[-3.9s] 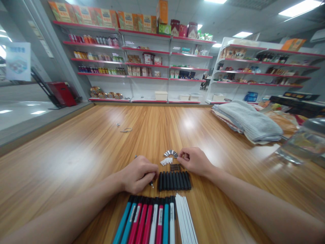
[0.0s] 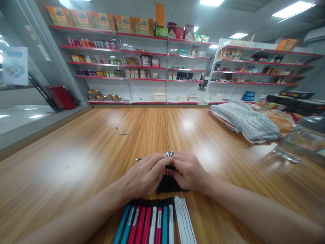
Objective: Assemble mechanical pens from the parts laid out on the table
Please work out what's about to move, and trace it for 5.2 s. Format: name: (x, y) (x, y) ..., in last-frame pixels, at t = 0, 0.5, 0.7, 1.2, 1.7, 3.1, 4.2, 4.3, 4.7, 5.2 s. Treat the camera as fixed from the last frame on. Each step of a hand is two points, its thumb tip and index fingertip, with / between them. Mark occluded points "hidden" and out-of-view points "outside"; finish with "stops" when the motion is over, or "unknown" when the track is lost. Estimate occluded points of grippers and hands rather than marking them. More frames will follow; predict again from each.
teal pen barrel with black clip: (154, 163) (159, 162) (160, 166) (162, 165) (162, 167) (162, 163) (158, 161) stops
black pen grip section: (170, 167) (169, 162) (172, 165) (171, 164) (169, 165) (169, 162) stops
left hand: (163, 170)/(173, 160) (161, 167)/(165, 164) (161, 165)/(161, 166) (162, 166)/(159, 169) (161, 167)/(160, 172) (167, 164)/(160, 176) (162, 164)/(163, 162) stops
right hand: (168, 170)/(168, 167) (171, 166)/(172, 167) (171, 167)/(173, 169) (171, 167)/(175, 172) (172, 167)/(175, 171) (171, 163)/(171, 163) (171, 162)/(173, 162) (172, 160)/(173, 162) (176, 158)/(173, 154) (174, 161)/(172, 147)

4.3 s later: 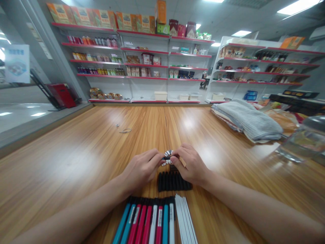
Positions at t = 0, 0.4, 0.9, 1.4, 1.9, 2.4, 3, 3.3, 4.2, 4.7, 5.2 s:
black pen grip section: (168, 158) (170, 159) (168, 159) (173, 156) (175, 155) (179, 149) (178, 151) (180, 154) (195, 165) (198, 181) (195, 182)
left hand: (163, 163)/(164, 161) (164, 164)/(166, 160) (163, 164)/(166, 160) (162, 162)/(163, 162) (162, 162)/(155, 165) (161, 161)/(154, 165) stops
right hand: (173, 159)/(174, 161) (177, 157)/(174, 153) (175, 160)/(173, 146) (176, 160)/(169, 153) (178, 157)/(173, 156) (180, 152)/(177, 149) (178, 154)/(177, 152) (182, 154)/(180, 153) (199, 168)/(202, 166) (195, 179)/(204, 183) (193, 180)/(201, 186)

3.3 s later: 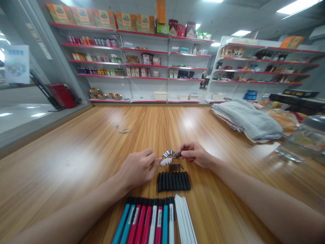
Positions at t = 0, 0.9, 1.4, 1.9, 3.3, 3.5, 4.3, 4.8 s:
black pen grip section: (179, 155) (195, 166) (198, 181) (195, 183) (193, 182) (194, 182) (205, 174) (194, 177)
right hand: (182, 154)/(180, 154) (199, 168)/(201, 166) (195, 180)/(204, 183) (193, 181)/(201, 187) (194, 182)/(198, 188) (195, 182)/(199, 188) (186, 146)/(190, 151) (194, 174)/(202, 179)

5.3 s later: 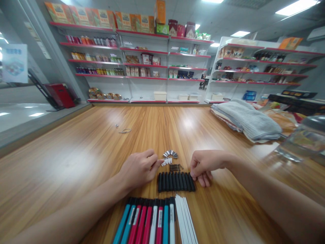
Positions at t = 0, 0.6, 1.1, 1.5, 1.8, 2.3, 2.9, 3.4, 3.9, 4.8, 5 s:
small dark spring: hidden hidden (168, 164) (184, 157) (187, 166) (184, 167) (182, 167) stops
right hand: (194, 178)/(197, 183) (182, 148)/(185, 156) (173, 165)/(171, 166) (184, 156)/(185, 158) (184, 163)/(183, 161) (186, 165)/(185, 163) (184, 167)/(187, 164) (183, 167)/(181, 163) (183, 167)/(180, 164) (197, 178)/(195, 166) (196, 180)/(194, 168)

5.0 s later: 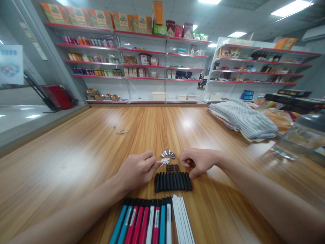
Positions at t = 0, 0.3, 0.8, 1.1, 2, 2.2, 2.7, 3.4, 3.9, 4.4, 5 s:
white ink refill: hidden hidden hidden (165, 161) (171, 152) (171, 153) (166, 164) (216, 229) (202, 223) (194, 220) (190, 221)
left hand: (159, 164)/(151, 168) (159, 164)/(151, 167) (159, 164)/(152, 167) (161, 166)/(155, 168) (158, 162)/(154, 165) (157, 161)/(154, 164) (157, 169)/(161, 168) (156, 168)/(163, 162) (156, 169)/(162, 164) stops
right hand: (193, 179)/(191, 167) (193, 179)/(192, 168) (190, 163)/(191, 159) (169, 166)/(167, 162) (179, 147)/(181, 150) (179, 150)/(181, 152) (172, 165)/(173, 164) (202, 213)/(203, 213) (210, 231)/(217, 226) outside/(220, 226) (200, 241)/(217, 223)

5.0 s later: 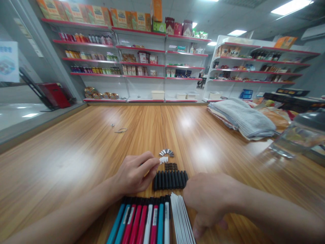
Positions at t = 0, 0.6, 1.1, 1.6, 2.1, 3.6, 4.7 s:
teal pen barrel with black clip: hidden (136, 157) (140, 159) (158, 152) (163, 152) (173, 154) (189, 141)
left hand: (154, 168)/(160, 163) (147, 152)/(150, 150) (146, 144)/(149, 142) (153, 151)/(155, 148) (159, 157)/(162, 154) (154, 161)/(159, 162) (155, 163)/(153, 164)
right hand: (198, 238)/(215, 221) (175, 144)/(187, 153) (175, 147)/(180, 152) (169, 158)/(164, 152) (171, 151)/(169, 146) (170, 156)/(168, 156) (185, 139)/(179, 138)

